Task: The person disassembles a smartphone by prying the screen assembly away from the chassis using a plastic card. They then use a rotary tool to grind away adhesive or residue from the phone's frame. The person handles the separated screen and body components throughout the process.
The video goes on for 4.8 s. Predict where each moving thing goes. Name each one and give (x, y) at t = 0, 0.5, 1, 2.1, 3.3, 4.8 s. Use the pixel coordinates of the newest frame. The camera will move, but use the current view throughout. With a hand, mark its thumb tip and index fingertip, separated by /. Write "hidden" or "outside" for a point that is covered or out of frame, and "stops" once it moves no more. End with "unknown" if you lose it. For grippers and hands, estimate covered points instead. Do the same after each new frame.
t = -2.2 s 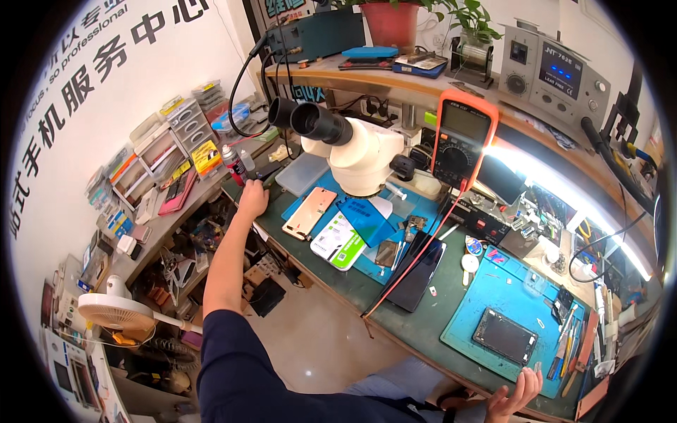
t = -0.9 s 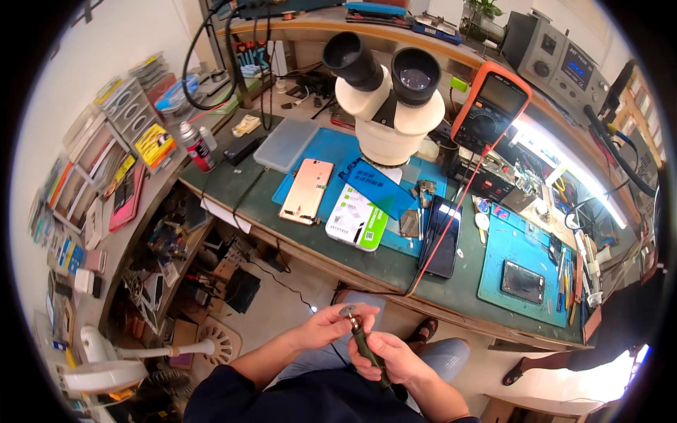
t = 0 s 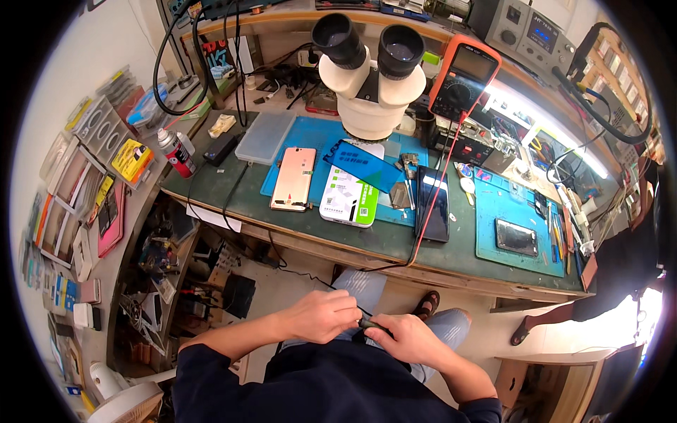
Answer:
green corded rotary tool: (374, 327) (368, 314) (365, 308) (355, 294) (349, 280) (408, 310)
left hand: (354, 325)/(353, 318) (352, 309)/(359, 288) (354, 297)/(361, 267) (339, 284)/(351, 267) (285, 185)/(287, 186) (270, 165)/(263, 128)
right hand: (367, 334)/(375, 327) (361, 323)/(373, 315) (361, 315)/(373, 308) (349, 303)/(363, 296) (341, 291)/(352, 279) (395, 312)/(402, 313)

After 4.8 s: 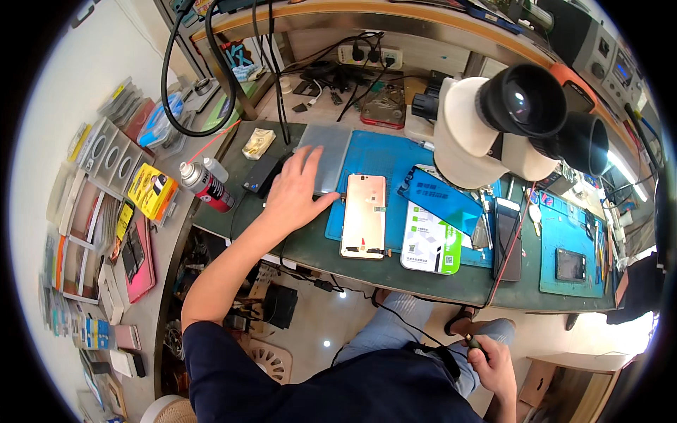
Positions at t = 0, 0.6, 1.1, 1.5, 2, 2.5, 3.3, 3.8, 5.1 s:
green corded rotary tool: (477, 347) (479, 347) (485, 353) (488, 356) (483, 358) (475, 360) (463, 372) (470, 375) (472, 376)
thin metal rod bit: hidden hidden hidden hidden (337, 193) (450, 335) (450, 352) (460, 354) (465, 355)
left hand: (329, 193)/(316, 148) (334, 191)/(330, 184) (334, 194)/(325, 193) (330, 191)/(317, 194) (336, 216)/(339, 211) (453, 347)/(459, 340) (455, 366)/(461, 348) (466, 364)/(468, 333) (469, 365)/(470, 330)
right hand: (467, 351)/(470, 348) (471, 352)/(473, 345) (478, 358)/(476, 351) (481, 361)/(480, 353) (476, 364)/(478, 352) (470, 368)/(477, 358) (458, 378)/(462, 369) (465, 379)/(468, 372) (469, 378)/(469, 373)

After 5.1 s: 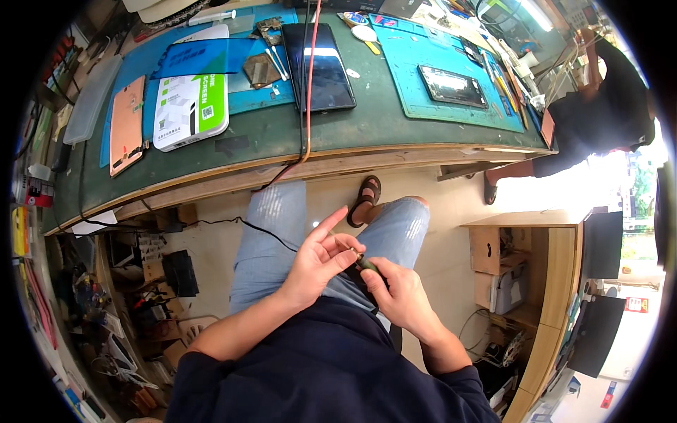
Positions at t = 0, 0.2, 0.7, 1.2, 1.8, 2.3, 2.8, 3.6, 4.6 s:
green corded rotary tool: (370, 269) (373, 267) (380, 270) (387, 279) (391, 282) (437, 209) (524, 170) (529, 185) (512, 187)
black smartphone chassis: (453, 87) (453, 87) (453, 87) (453, 87) (453, 87) (453, 87) (453, 87) (462, 89) (492, 86)
thin metal rod bit: (345, 243) (343, 238) (355, 234) (362, 228) (371, 220) (401, 145) (520, 116) (520, 130) (502, 145)
left hand: (353, 255)/(340, 208) (358, 253)/(345, 204) (362, 247)/(358, 205) (370, 240)/(367, 206) (378, 248)/(390, 227) (433, 184)/(429, 160) (448, 128)/(437, 84) (415, 109)/(426, 60) (472, 113)/(498, 96)
right hand: (364, 273)/(366, 266) (369, 271)/(367, 265) (379, 261)/(364, 271) (387, 255)/(365, 272) (400, 259)/(369, 276) (463, 238)/(433, 201) (534, 201)/(518, 166) (538, 210)/(527, 178) (519, 200)/(508, 186)

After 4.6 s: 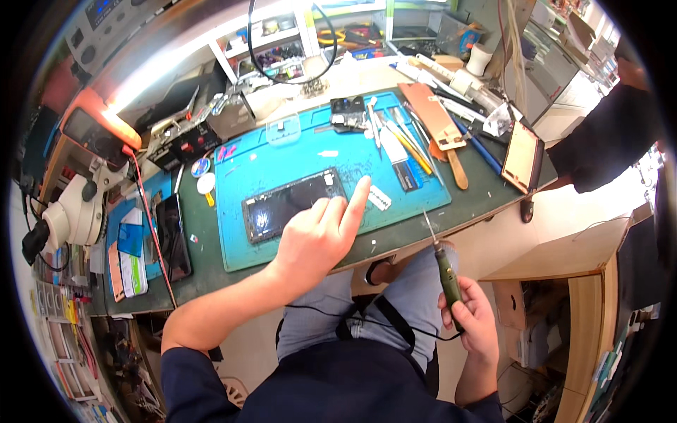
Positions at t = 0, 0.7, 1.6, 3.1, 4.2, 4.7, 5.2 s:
green corded rotary tool: (449, 283) (478, 301) (481, 276) (439, 262) (407, 259) (406, 261) (396, 268)
black smartphone chassis: (293, 203) (296, 217) (296, 217) (288, 193) (298, 221) stops
thin metal rod bit: (429, 225) (470, 238) (499, 192) (420, 196) (360, 224) (361, 224) (354, 235)
left hand: (336, 219)/(363, 180) (359, 237)/(366, 208) (401, 266)/(421, 247) (259, 214)/(262, 189) (286, 268)/(252, 213) (282, 271)/(247, 211) (286, 270)/(245, 210)
right hand: (454, 304)/(449, 279) (482, 318)/(476, 293) (487, 297)/(466, 261) (428, 289)/(435, 256) (418, 285)/(412, 250) (416, 286)/(410, 251) (409, 293)/(400, 258)

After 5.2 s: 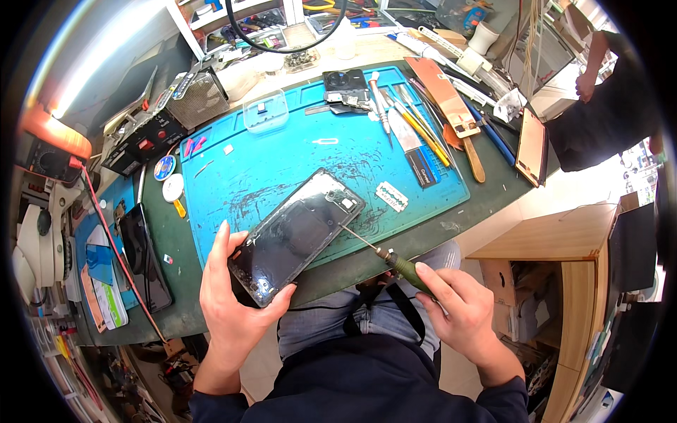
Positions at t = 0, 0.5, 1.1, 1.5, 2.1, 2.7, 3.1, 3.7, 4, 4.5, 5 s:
green corded rotary tool: (410, 273) (397, 286) (386, 294) (375, 306) (372, 312) (376, 310) (369, 318) (385, 329) (381, 369) (405, 310) (386, 299)
thin metal rod bit: (360, 238) (345, 254) (334, 262) (321, 276) (318, 283) (326, 276) (318, 288) (329, 312) (312, 369) (341, 271) (331, 264)
left hand: (283, 285)/(226, 223) (286, 285)/(224, 223) (290, 284)/(225, 222) (298, 286)/(227, 222) (313, 299)/(228, 220) (315, 301)/(228, 219) (316, 302)/(229, 219) (306, 325)/(304, 306) (284, 364)/(282, 367) (232, 356)/(223, 360) (273, 287)/(218, 225)
right hand: (423, 297)/(419, 266) (411, 306)/(404, 279) (402, 314)/(393, 289) (390, 323)/(381, 301) (388, 329)/(378, 308) (389, 328)/(382, 306) (381, 333)/(373, 312) (397, 343)/(388, 320) (395, 379)/(375, 357) (411, 328)/(407, 299) (398, 314)/(391, 293)

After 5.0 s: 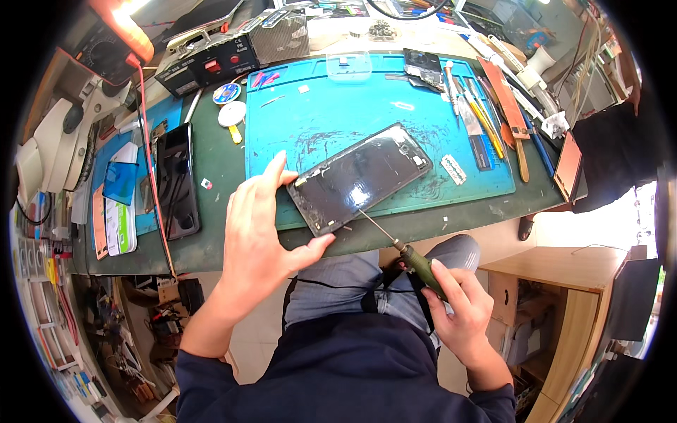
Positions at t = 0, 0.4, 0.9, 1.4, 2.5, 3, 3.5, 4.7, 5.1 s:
green corded rotary tool: (423, 271) (417, 273) (408, 276) (399, 284) (396, 285) (392, 287) (393, 287) (389, 285) (422, 282)
thin metal rod bit: (377, 225) (371, 229) (364, 237) (353, 249) (350, 242) (346, 245) (345, 245) (341, 245) (372, 229)
left hand: (315, 235)/(284, 152) (319, 238)/(275, 150) (324, 239)/(277, 151) (326, 243)/(273, 151) (335, 248)/(283, 151) stops
right hand: (429, 290)/(433, 263) (425, 295)/(426, 267) (420, 300)/(418, 274) (412, 303)/(408, 280) (416, 313)/(408, 284) (412, 317)/(403, 286) (418, 317)/(403, 286) (413, 317)/(399, 283) (423, 311)/(431, 274)

